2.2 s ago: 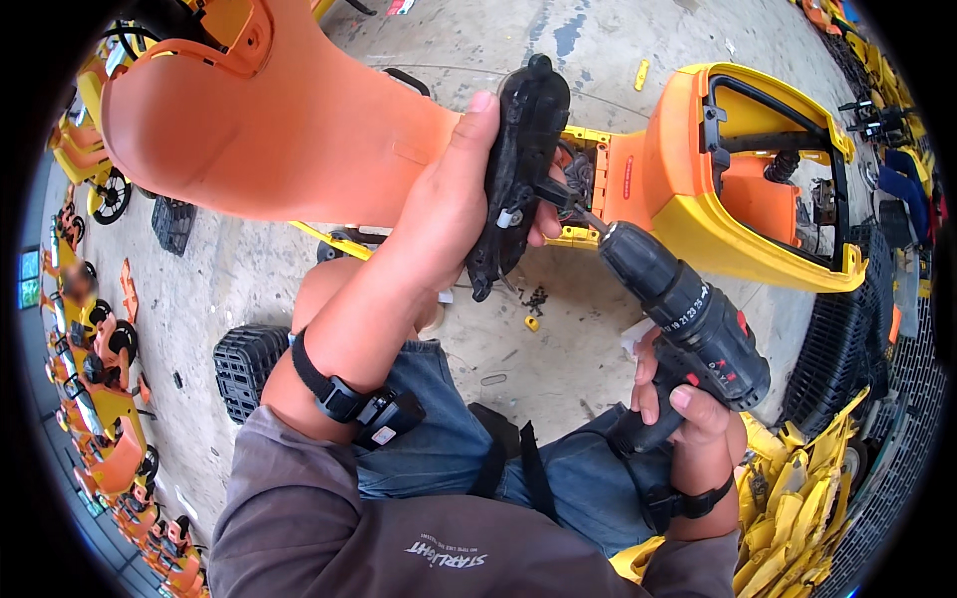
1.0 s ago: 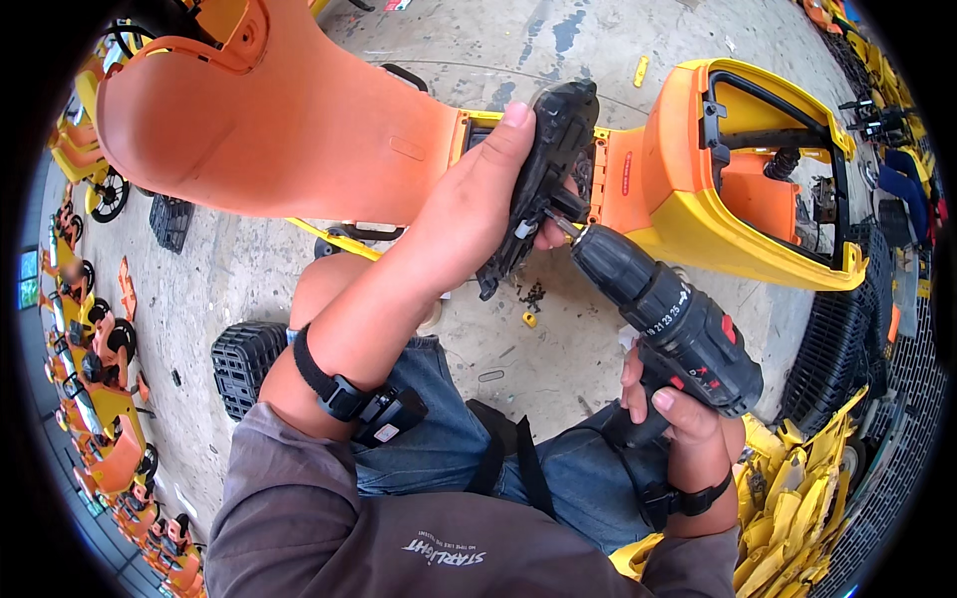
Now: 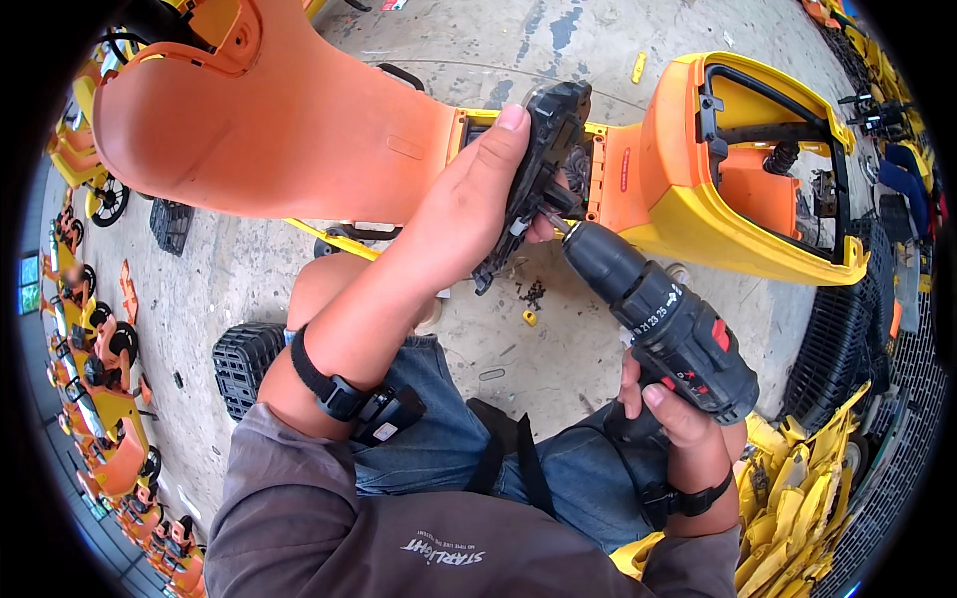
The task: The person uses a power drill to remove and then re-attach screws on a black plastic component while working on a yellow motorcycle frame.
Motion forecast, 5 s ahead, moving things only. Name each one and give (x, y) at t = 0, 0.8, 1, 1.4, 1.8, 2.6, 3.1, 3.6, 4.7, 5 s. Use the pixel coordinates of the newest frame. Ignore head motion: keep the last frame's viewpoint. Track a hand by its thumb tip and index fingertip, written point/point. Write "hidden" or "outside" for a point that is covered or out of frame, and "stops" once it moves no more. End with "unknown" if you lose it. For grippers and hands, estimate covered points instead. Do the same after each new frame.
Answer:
black cordless power drill: (662, 318) (660, 323) (658, 325) (653, 327) (644, 331) (628, 344) (629, 343) (625, 345) (645, 329) (647, 325)
left hand: (507, 106)/(564, 162) (510, 110)/(564, 170) (520, 112)/(566, 172) (522, 117)/(564, 175) (518, 117)/(561, 165) (503, 111)/(565, 168) (492, 108)/(563, 181) (471, 109)/(561, 161) (475, 89)/(558, 143) (479, 89)/(557, 153)
right hand: (643, 392)/(637, 338) (641, 394)/(635, 343) (640, 391)/(636, 345) (632, 394)/(631, 353) (618, 392)/(618, 362) (608, 398)/(615, 348) (614, 387)/(612, 350) (593, 411)/(605, 348) (616, 410)/(608, 361) (617, 409)/(610, 366)

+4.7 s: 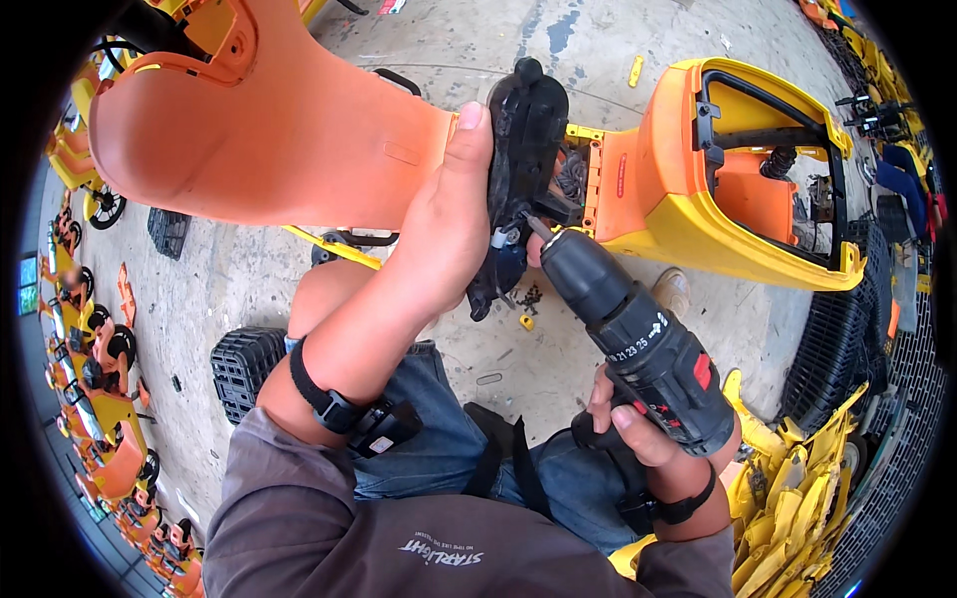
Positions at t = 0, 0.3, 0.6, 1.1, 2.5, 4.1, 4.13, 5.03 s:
right hand: (611, 418)/(604, 369) (612, 416)/(605, 373) (616, 413)/(606, 358) (610, 411)/(612, 357) (625, 406)/(628, 355) (628, 416)/(629, 378) (627, 415)/(629, 374) (619, 418)/(626, 365)

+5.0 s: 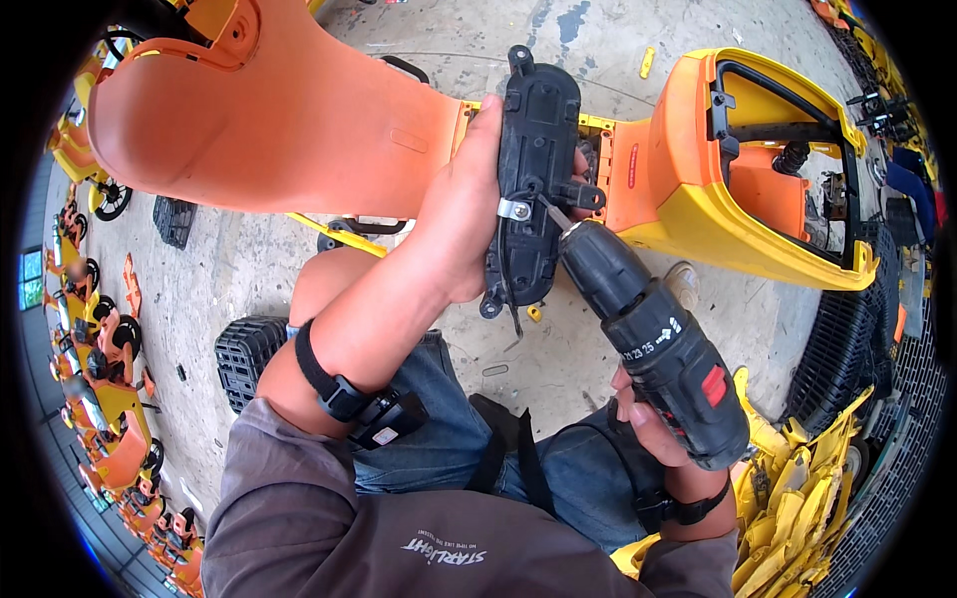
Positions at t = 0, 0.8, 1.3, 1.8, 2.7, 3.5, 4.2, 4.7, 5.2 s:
black plastic light housing: (532, 182) (533, 185) (534, 185) (540, 191) (535, 186) (548, 183) (563, 185) (572, 190) (583, 201)
black cordless power drill: (658, 339) (653, 347) (650, 345) (648, 345) (674, 357) (673, 356) (673, 363) stops
left hand: (488, 99)/(572, 142) (492, 95)/(569, 147) (503, 101)/(570, 156) (507, 100)/(572, 162) (497, 90)/(579, 162) (514, 92)/(582, 148) (542, 109)/(594, 179) (557, 135)/(587, 195) (572, 160)/(567, 226)
right hand: (627, 415)/(635, 360) (625, 418)/(635, 363) (624, 415)/(629, 364) (619, 416)/(628, 361) (643, 420)/(644, 379) (646, 417)/(650, 373) (648, 417)/(655, 373) (654, 407)/(663, 364) (653, 408)/(660, 368)

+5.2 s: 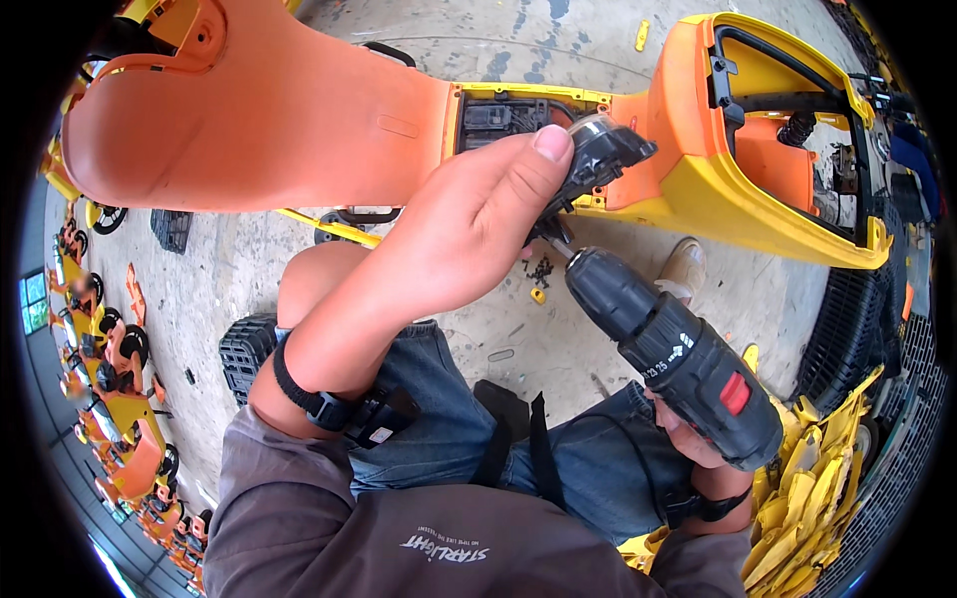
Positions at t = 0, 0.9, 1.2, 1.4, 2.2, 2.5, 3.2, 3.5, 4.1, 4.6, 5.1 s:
black plastic light housing: (576, 176) (577, 181) (578, 183) (575, 178) (564, 182) (547, 183) (530, 184) (529, 183) (536, 183) (537, 195) (546, 197)
black cordless power drill: (676, 353) (666, 351) (665, 350) (664, 352) (667, 341) (650, 354) (621, 367) (616, 367) (613, 367) (620, 371) (628, 374)
left hand: (559, 131)/(561, 205) (564, 144)/(568, 197) (564, 147)/(564, 197) (562, 142)/(564, 194) (552, 124)/(577, 188) (536, 112)/(575, 171) (512, 104)/(561, 151) (513, 98)/(562, 146) (519, 97)/(571, 158) (539, 114)/(576, 180) (551, 114)/(586, 179)
right hand: (662, 396)/(668, 353) (653, 416)/(666, 355) (687, 388)/(663, 350) (678, 387)/(659, 342) (654, 406)/(654, 361) (641, 402)/(656, 334) (631, 404)/(647, 326) (631, 397)/(649, 330) (633, 394)/(653, 327) (647, 392)/(649, 332) (653, 389)/(660, 329)

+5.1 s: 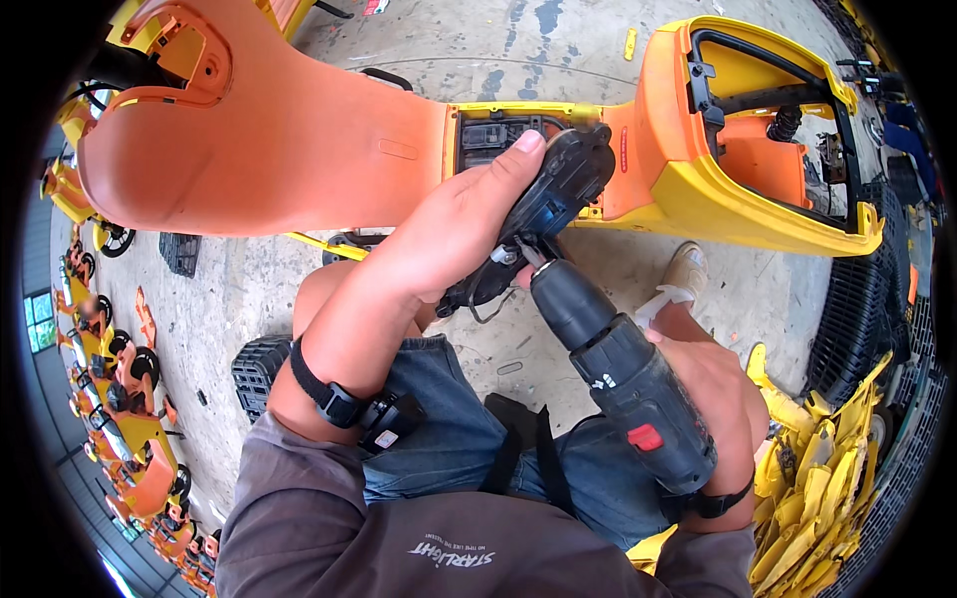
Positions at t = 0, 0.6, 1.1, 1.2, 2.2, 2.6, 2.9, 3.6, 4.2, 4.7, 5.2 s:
black plastic light housing: (535, 212) (528, 205) (526, 202) (522, 200) (526, 190) (528, 191) (533, 196) (534, 194) (530, 190) (529, 186) (522, 186)
left hand: (533, 135)/(573, 193) (514, 124)/(568, 177) (506, 118)/(569, 166) (504, 114)/(570, 164) (493, 107)/(562, 156) (501, 106)/(571, 151) (506, 121)/(572, 161) (505, 117)/(574, 160) (500, 103)/(579, 164) (498, 102)/(574, 175) (486, 105)/(560, 160)

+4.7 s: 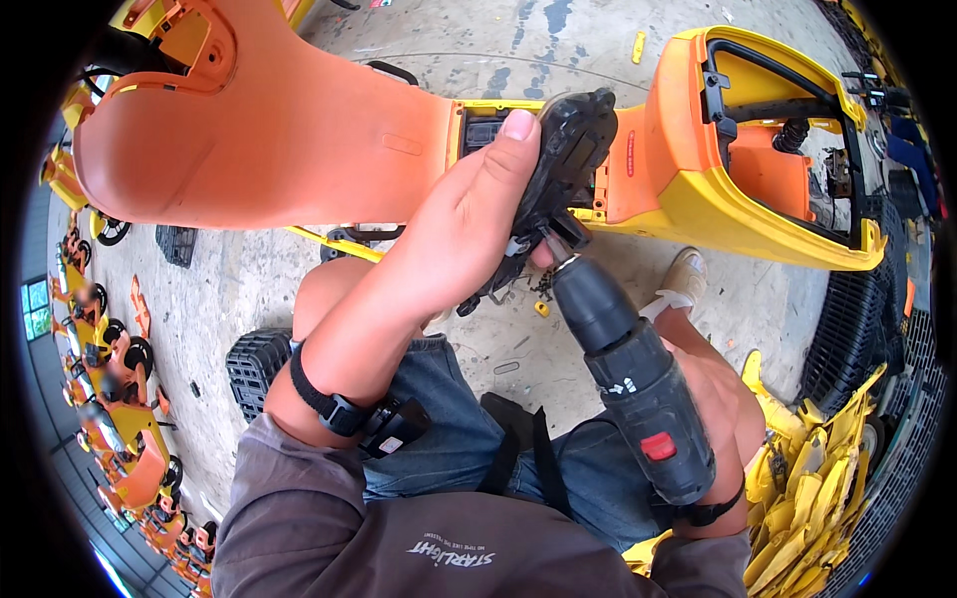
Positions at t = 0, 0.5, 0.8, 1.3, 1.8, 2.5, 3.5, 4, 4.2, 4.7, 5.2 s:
black cordless power drill: (634, 377) (627, 379) (625, 380) (641, 387) (659, 383) (660, 381) (648, 383) (640, 385) stops
left hand: (521, 104)/(591, 182) (508, 106)/(576, 165) (506, 104)/(573, 158) (501, 99)/(578, 153) (498, 98)/(575, 153) (498, 98)/(582, 157) (525, 111)/(593, 184) stops
right hand: (640, 396)/(658, 342) (637, 397)/(660, 341) (638, 399)/(659, 344) (645, 403)/(662, 347) (652, 396)/(657, 356) (649, 416)/(654, 367) (640, 407)/(649, 354) (642, 404)/(650, 347) (638, 411)/(649, 354) stops

